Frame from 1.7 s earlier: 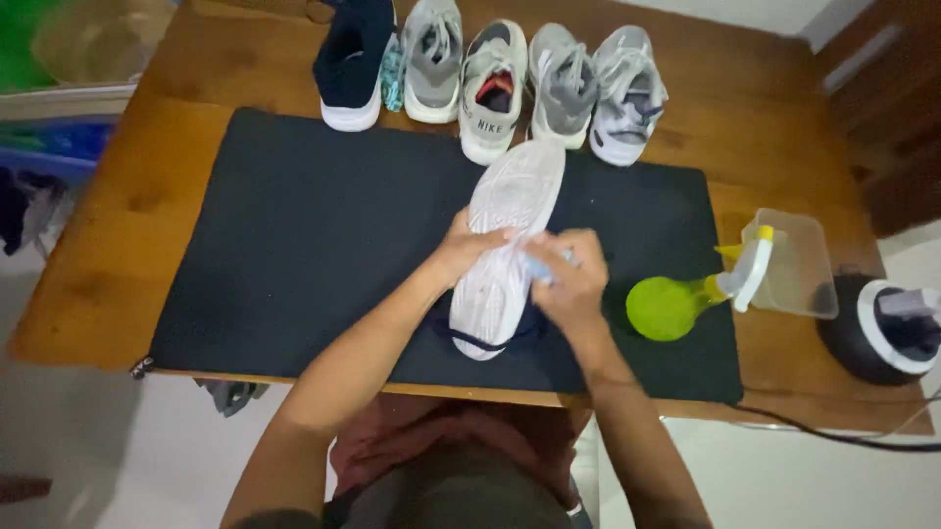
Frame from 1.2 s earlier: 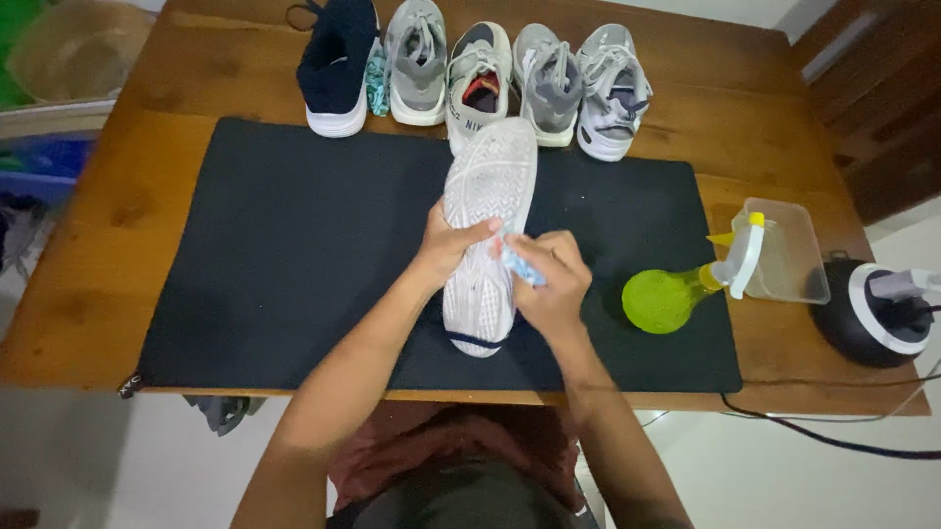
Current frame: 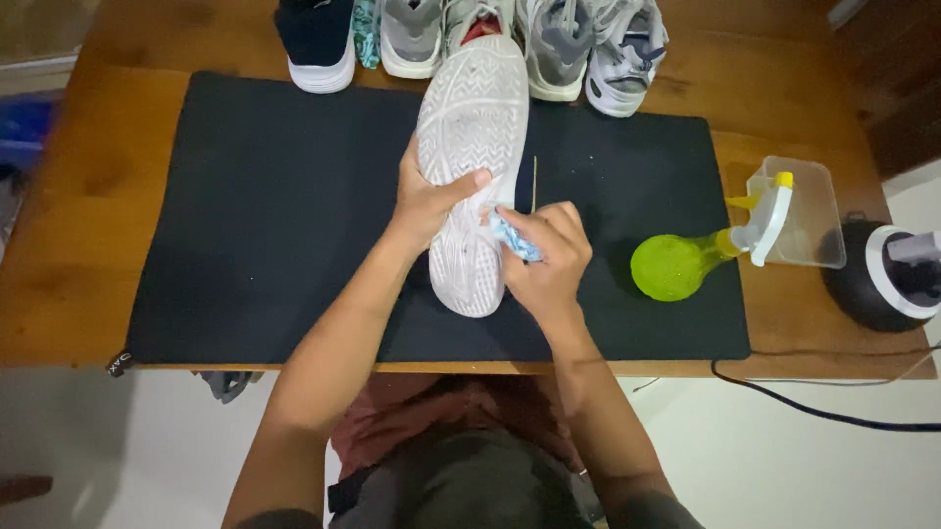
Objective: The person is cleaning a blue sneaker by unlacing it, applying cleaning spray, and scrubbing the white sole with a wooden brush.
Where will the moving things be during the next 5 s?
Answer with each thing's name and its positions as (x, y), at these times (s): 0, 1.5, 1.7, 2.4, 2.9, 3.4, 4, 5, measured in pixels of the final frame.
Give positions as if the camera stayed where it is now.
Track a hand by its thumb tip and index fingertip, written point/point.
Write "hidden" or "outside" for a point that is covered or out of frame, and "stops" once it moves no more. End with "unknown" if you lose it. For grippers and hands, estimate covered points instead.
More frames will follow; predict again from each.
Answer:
navy sneaker with white sole: (473, 176) (478, 179) (481, 179) (485, 184) (481, 175) (492, 203) (541, 199) (472, 166)
light blue patterned cloth: (515, 238) (512, 276) (517, 269) (520, 247) (550, 281) (576, 258) stops
green spray bottle: (695, 257) (695, 257) (695, 257) (695, 257) (695, 257) (695, 257) (665, 298) (578, 308)
left hand: (489, 177)/(455, 121) (494, 173)/(457, 130) (495, 177)/(457, 131) (505, 185)/(465, 140) (489, 160)/(439, 115) (479, 233)/(497, 169) (535, 242)/(509, 179) (475, 182)/(457, 159)
right hand: (515, 223)/(500, 210) (508, 262)/(503, 252) (510, 251)/(506, 239) (510, 228)/(505, 215) (542, 264)/(560, 252) (717, 226)/(806, 245) (670, 276)/(657, 254) (553, 246)/(531, 263)

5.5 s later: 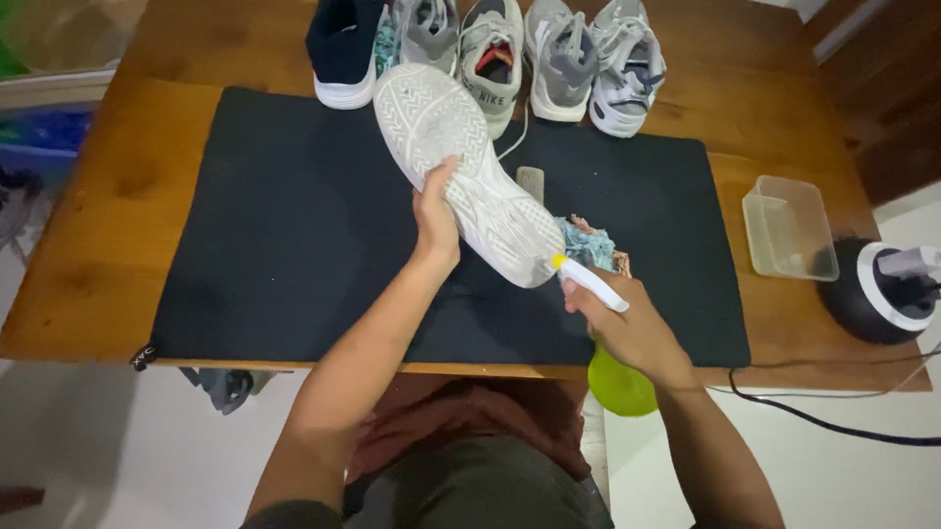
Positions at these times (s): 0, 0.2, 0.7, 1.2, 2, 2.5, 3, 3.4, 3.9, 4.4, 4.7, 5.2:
navy sneaker with white sole: (465, 175) (467, 176) (473, 196) (485, 200) (507, 200) (512, 206) (500, 200) (474, 193) (484, 184) (482, 176) (495, 183) (513, 199)
light blue patterned cloth: (590, 245) (590, 245) (590, 245) (590, 245) (548, 271) (537, 312) (593, 250) (586, 237) (624, 266) stops
green spray bottle: (612, 350) (620, 356) (690, 258) stops
wooden brush: (531, 185) (531, 185) (531, 185) (531, 185) (531, 185) (531, 185) (531, 185) (531, 185) (534, 205) (541, 271) (533, 236) (552, 215)
left hand: (459, 144)/(437, 146) (456, 142)/(432, 149) (458, 157)/(471, 153) (481, 163)/(484, 168) (505, 198)/(495, 183) (507, 197)/(494, 191) (509, 198)/(491, 177) (453, 184)/(465, 167) (467, 189)/(466, 154) (476, 184)/(461, 151) (495, 203)/(474, 163) (501, 229)/(488, 181)
right hand: (568, 283)/(571, 316) (579, 293)/(576, 317) (730, 212)/(733, 200) (631, 273)/(677, 261) (532, 282)/(529, 263) (520, 323)/(524, 310) (558, 245)/(569, 235) (559, 251)/(588, 212) (530, 223)/(532, 189) (527, 288)/(533, 269) (514, 252)/(520, 234) (530, 231)/(535, 215)

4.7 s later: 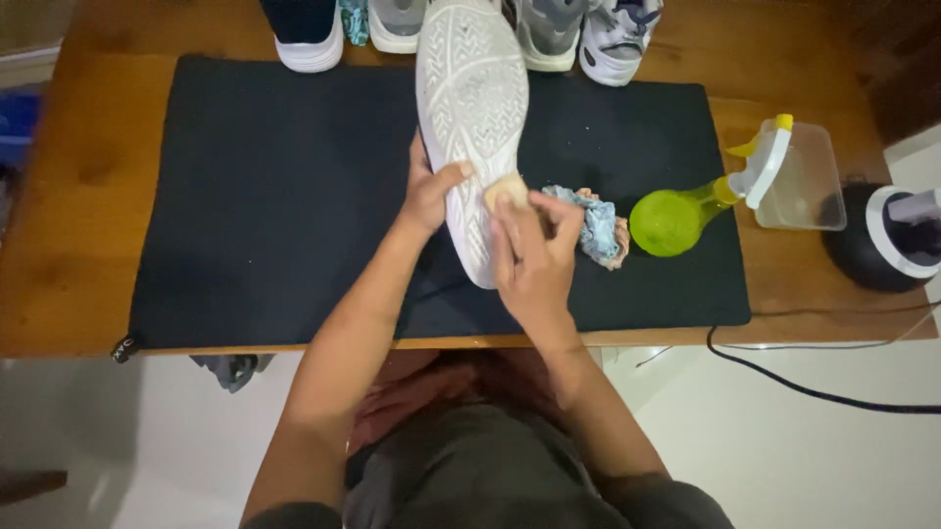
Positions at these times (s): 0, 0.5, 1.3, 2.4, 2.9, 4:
navy sneaker with white sole: (473, 144) (497, 161) (514, 183) (502, 241) (489, 244) (487, 232)
wooden brush: (512, 203) (528, 178) (551, 174) (547, 205) (549, 197) (556, 186)
left hand: (474, 167)/(450, 123) (485, 195)/(469, 143) (488, 220)/(474, 145) (501, 231)/(516, 194) (499, 215)/(513, 202) (484, 193)/(495, 184)
right hand: (496, 219)/(501, 200) (512, 196)/(516, 178) (537, 188)/(534, 200) (529, 212)/(543, 208) (532, 211)/(531, 172) (521, 213)/(516, 181)

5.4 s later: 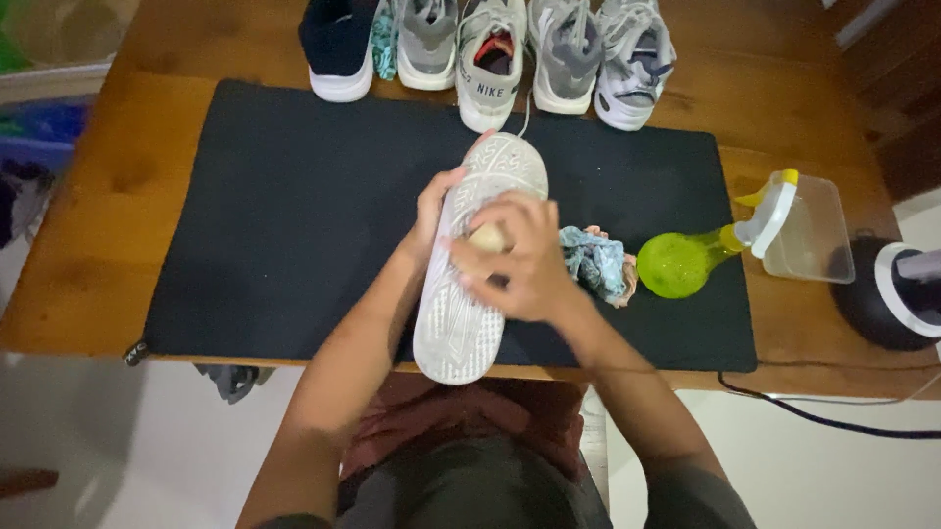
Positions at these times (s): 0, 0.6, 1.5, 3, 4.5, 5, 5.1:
navy sneaker with white sole: (475, 260) (479, 281) (479, 273) (478, 280) (465, 265) stops
wooden brush: (491, 242) (502, 253) (506, 225) (508, 220) (517, 188) (509, 203) (525, 185)
left hand: (472, 159)/(504, 163) (498, 181)/(523, 158) (485, 162)/(516, 146) (499, 175)/(516, 171) (470, 166)/(500, 173) (452, 170)/(485, 176) (459, 168)/(492, 174)
right hand: (455, 277)/(451, 256) (465, 288)/(454, 265) (472, 269)/(467, 244) (481, 242)/(494, 163) (492, 211)/(524, 131) (487, 228)/(510, 146) (501, 199)/(537, 128)

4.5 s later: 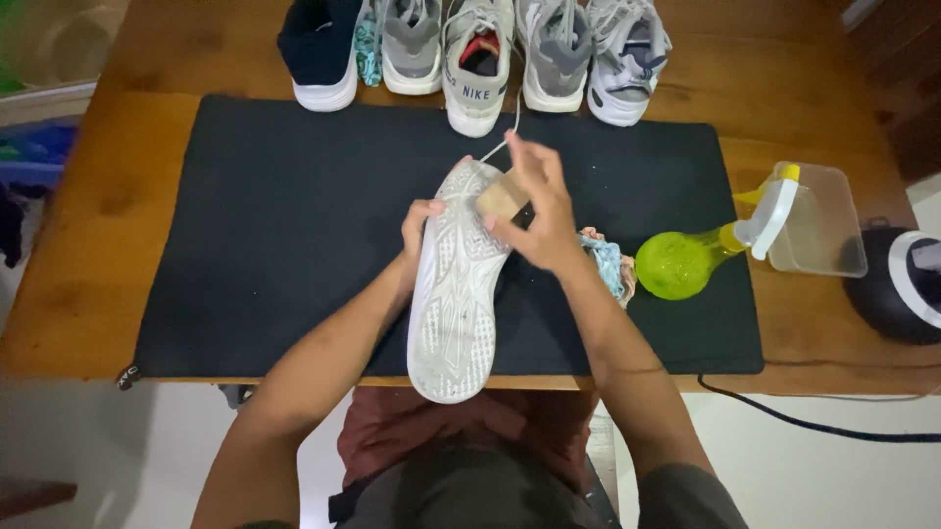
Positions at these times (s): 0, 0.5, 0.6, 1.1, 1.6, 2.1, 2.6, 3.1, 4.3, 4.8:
wooden brush: (506, 200) (498, 217) (515, 196) (515, 192) (499, 204) (512, 197) (500, 207) (487, 224) (489, 217) (468, 250)
left hand: (457, 179)/(490, 183) (439, 184)/(475, 187) (445, 181)/(482, 184) (446, 181)/(484, 187) (438, 180)/(473, 192) (447, 199)/(473, 206) (455, 200)/(479, 209) (465, 183)/(489, 195) (444, 208)/(470, 187) (446, 204)/(462, 187)
right hand: (481, 224)/(511, 140) (476, 243)/(496, 158) (490, 211)/(524, 136) (488, 209)/(489, 176) (478, 221)/(480, 189) (496, 204)/(493, 179) (480, 217)/(478, 190) (458, 248)/(457, 212) (468, 233)/(477, 225) (432, 280)/(435, 256)

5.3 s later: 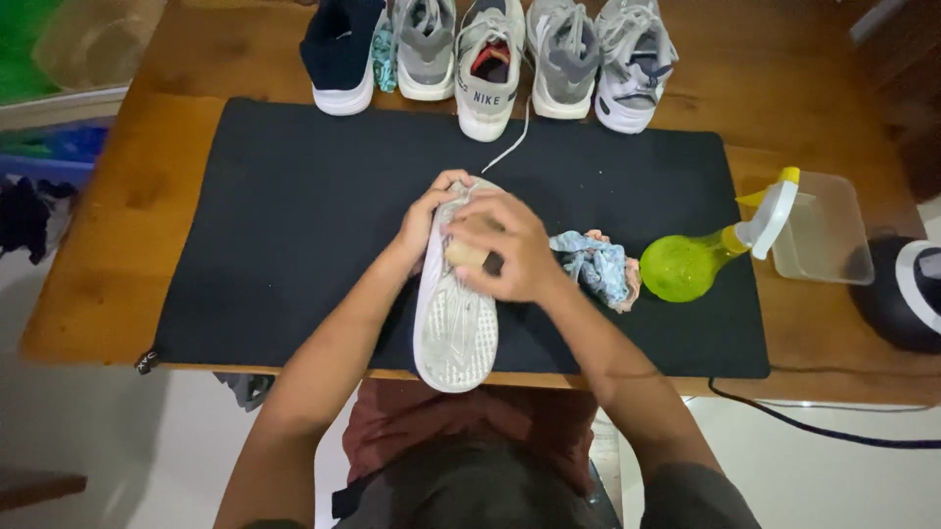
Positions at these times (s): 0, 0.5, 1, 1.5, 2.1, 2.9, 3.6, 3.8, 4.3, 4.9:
wooden brush: (472, 253) (482, 234) (493, 213) (503, 202) (484, 228) (498, 210) (484, 220) (497, 202) (484, 223) (489, 206)
right hand: (448, 268)/(443, 231) (463, 250)/(462, 209) (477, 221)/(477, 196) (489, 208)/(489, 184) (457, 235)/(458, 220) (481, 223)/(488, 184) (462, 244)/(462, 194) (482, 210)/(489, 173) (459, 256)/(472, 196) (473, 234)/(483, 183)

